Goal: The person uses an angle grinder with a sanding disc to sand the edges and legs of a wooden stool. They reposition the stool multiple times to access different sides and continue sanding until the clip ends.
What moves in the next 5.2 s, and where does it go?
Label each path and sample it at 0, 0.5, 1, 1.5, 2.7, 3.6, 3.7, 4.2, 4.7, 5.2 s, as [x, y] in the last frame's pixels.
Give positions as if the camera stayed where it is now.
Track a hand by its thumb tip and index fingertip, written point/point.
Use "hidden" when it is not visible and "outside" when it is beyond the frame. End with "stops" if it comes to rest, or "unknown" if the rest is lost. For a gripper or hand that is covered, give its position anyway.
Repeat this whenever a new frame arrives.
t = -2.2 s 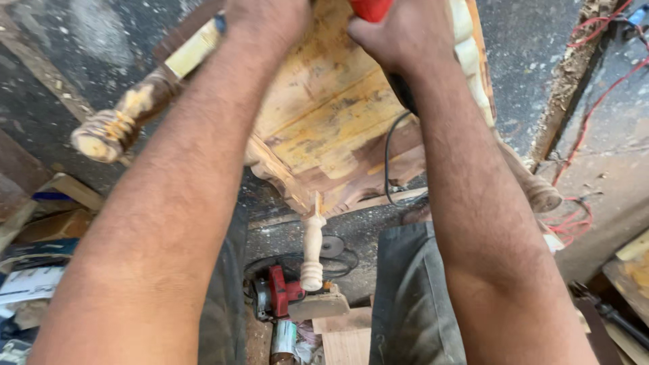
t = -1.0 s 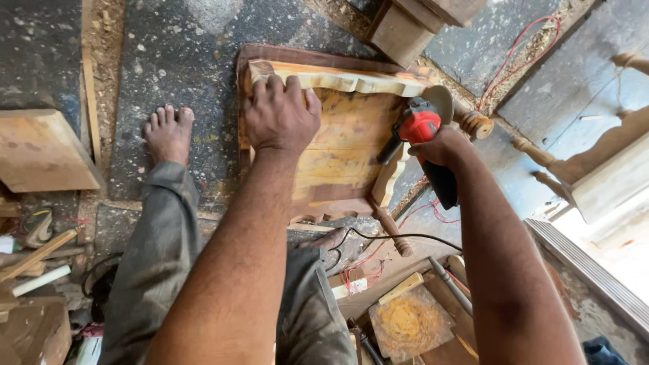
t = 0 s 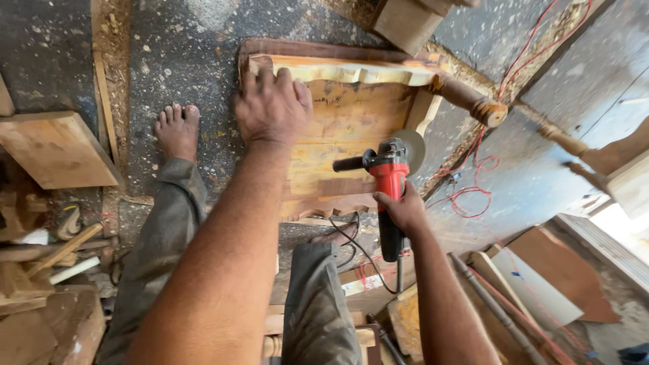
red and black angle grinder: [390, 179] [362, 161] [406, 142] [329, 105] [415, 158] [375, 195] [365, 194] [359, 185] [356, 173] [383, 134]
wooden stool with turned legs: [330, 137] [361, 136] [329, 136] stops
left hand: [297, 78]/[275, 79] [322, 157]/[330, 124] [373, 109]/[373, 106] [305, 118]/[296, 111] [386, 129]/[385, 123] [371, 155]/[370, 152] [352, 164]/[356, 155] [330, 164]/[331, 151] [321, 165]/[320, 157] [348, 124]/[347, 108]
right hand: [376, 196]/[394, 185] [355, 180]/[358, 158] [394, 143]/[419, 139] [339, 127]/[348, 95] [404, 160]/[417, 161] [364, 192]/[386, 197] [353, 196]/[378, 199] [345, 195]/[371, 190] [341, 193]/[368, 178] [372, 152]/[392, 146]

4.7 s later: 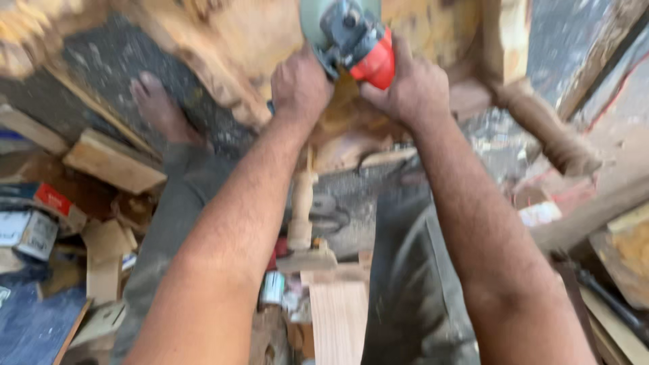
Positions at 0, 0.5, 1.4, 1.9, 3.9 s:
red and black angle grinder: [373, 63] outside [284, 123] [355, 92] [409, 137]
left hand: [321, 83]/[317, 75] [311, 5]/outside [297, 141]/[294, 144] [330, 116]/[317, 109] [355, 118]/[352, 112]
right hand: [362, 103]/[393, 57] [379, 15]/outside [283, 143]/[270, 105] [346, 126]/[366, 77] [390, 150]/[440, 132]

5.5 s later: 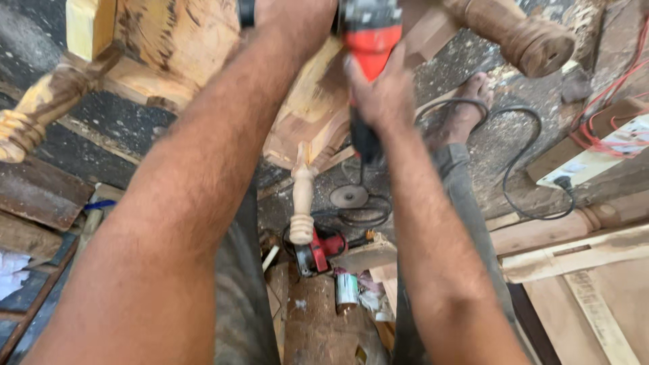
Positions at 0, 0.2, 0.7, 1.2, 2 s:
red and black angle grinder: [371, 49] [322, 113] [359, 45] [358, 39] [296, 128]
right hand: [346, 69]/[390, 49] [311, 128]/[355, 97] [341, 57]/[381, 45] [339, 59]/[383, 41] [282, 146]/[321, 113]

